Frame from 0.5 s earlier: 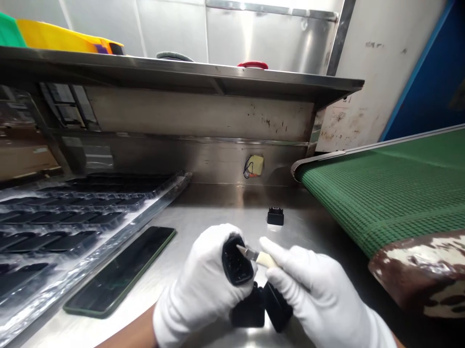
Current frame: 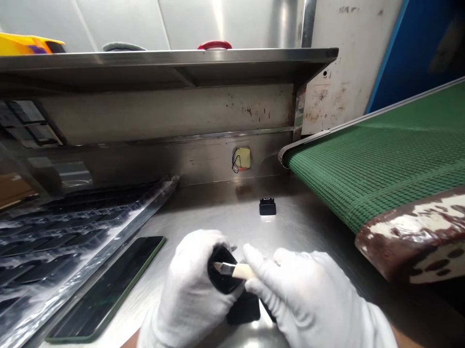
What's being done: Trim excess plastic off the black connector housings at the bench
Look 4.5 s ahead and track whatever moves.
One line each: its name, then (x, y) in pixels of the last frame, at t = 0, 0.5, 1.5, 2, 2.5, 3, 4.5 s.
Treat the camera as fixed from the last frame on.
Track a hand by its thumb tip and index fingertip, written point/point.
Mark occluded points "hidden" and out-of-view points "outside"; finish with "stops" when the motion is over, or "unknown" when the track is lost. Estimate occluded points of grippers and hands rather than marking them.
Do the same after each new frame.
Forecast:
slim metal craft knife: (246, 272) (246, 276) (264, 238) (266, 250) (271, 242) (242, 272) (247, 266)
black connector housing: (224, 270) (223, 269) (214, 247) (214, 260) (222, 273) (217, 260) (219, 262)
left hand: (234, 262)/(227, 255) (235, 261)/(230, 246) (242, 248)/(229, 229) (247, 274)/(238, 238) (255, 277)/(241, 251) (244, 264)/(227, 238) (239, 266)/(229, 238)
right hand: (252, 289)/(243, 251) (251, 288)/(240, 250) (263, 236)/(252, 251) (271, 234)/(262, 222) (281, 242)/(280, 248) (258, 282)/(237, 246) (250, 274)/(243, 258)

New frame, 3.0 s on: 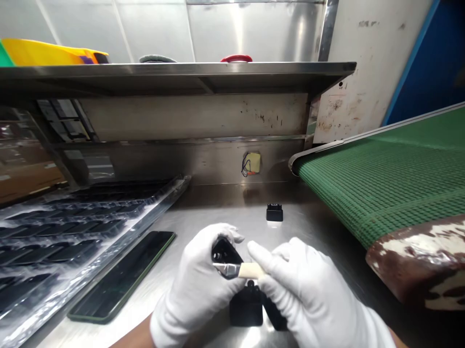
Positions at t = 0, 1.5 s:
right hand: (266, 283)/(247, 246) (258, 275)/(251, 259)

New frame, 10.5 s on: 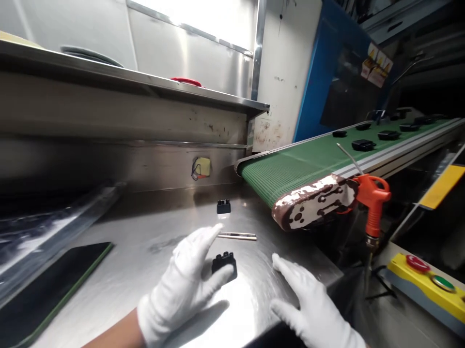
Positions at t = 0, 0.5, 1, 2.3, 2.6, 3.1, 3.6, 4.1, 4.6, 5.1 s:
black connector housing: (187, 252) (184, 256) (190, 253) (195, 286) (186, 286) (190, 264) (189, 263) (191, 266) (192, 267) (190, 258)
black connector housing: (225, 267) (208, 244) (195, 232) stops
left hand: (226, 263)/(219, 224) (186, 266)/(196, 230) (196, 251)/(190, 240) (195, 274)/(195, 258) (195, 274)/(191, 256) (197, 254)/(187, 230) (197, 251)/(187, 232) (202, 260)/(194, 237) (201, 259)/(195, 247) (202, 259)/(189, 232)
right hand: (279, 303)/(277, 259) (202, 250)/(206, 226) (209, 237)/(204, 222) (192, 252)/(211, 270) unknown

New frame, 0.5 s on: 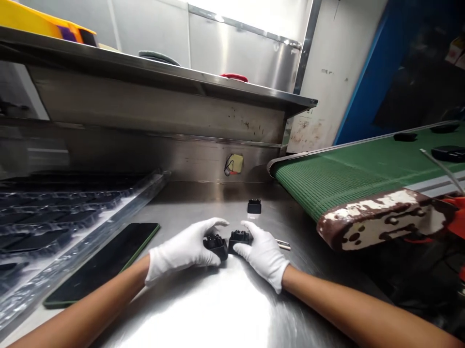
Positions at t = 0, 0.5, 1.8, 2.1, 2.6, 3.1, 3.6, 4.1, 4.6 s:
black connector housing: (216, 247) (222, 247) (226, 281) (218, 279) (222, 257) (221, 256) (224, 260) (225, 261) (223, 252)
black connector housing: (240, 242) (231, 228) stops
left hand: (222, 261)/(230, 226) (233, 249)/(227, 236) (231, 272)/(232, 256) (230, 272)/(229, 253) (233, 252)/(223, 224) (235, 249)/(224, 227) (239, 259)/(230, 233) (237, 259)/(232, 244) (239, 258)/(226, 227)
right hand: (235, 247)/(239, 223) (245, 236)/(240, 219) (229, 249)/(246, 272) unknown

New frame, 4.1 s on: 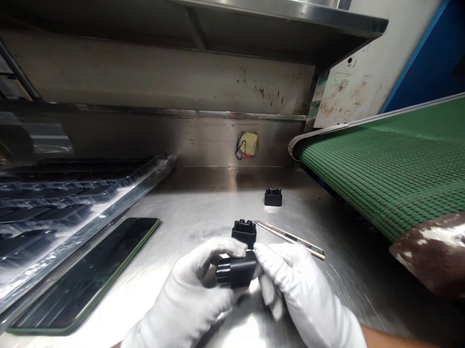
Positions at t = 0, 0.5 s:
black connector housing: (237, 271) (235, 257)
left hand: (254, 287)/(245, 260) (256, 285)/(236, 231)
right hand: (256, 243)/(268, 299) (242, 266)/(262, 283)

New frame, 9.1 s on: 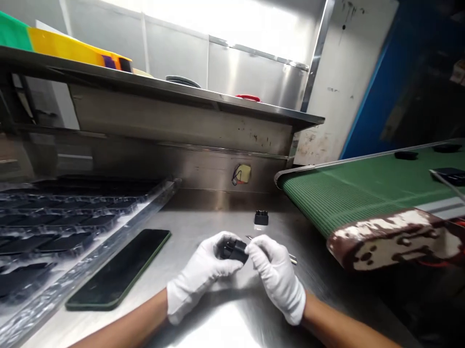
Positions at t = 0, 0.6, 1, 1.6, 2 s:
black connector housing: (235, 252) (239, 265) (241, 274) (245, 267) (244, 265)
left hand: (248, 268)/(243, 248) (255, 282)/(251, 259) unknown
right hand: (252, 251)/(250, 261) (252, 258)/(254, 277) (246, 265)/(243, 273) (254, 259)/(252, 275) (251, 260)/(251, 270)

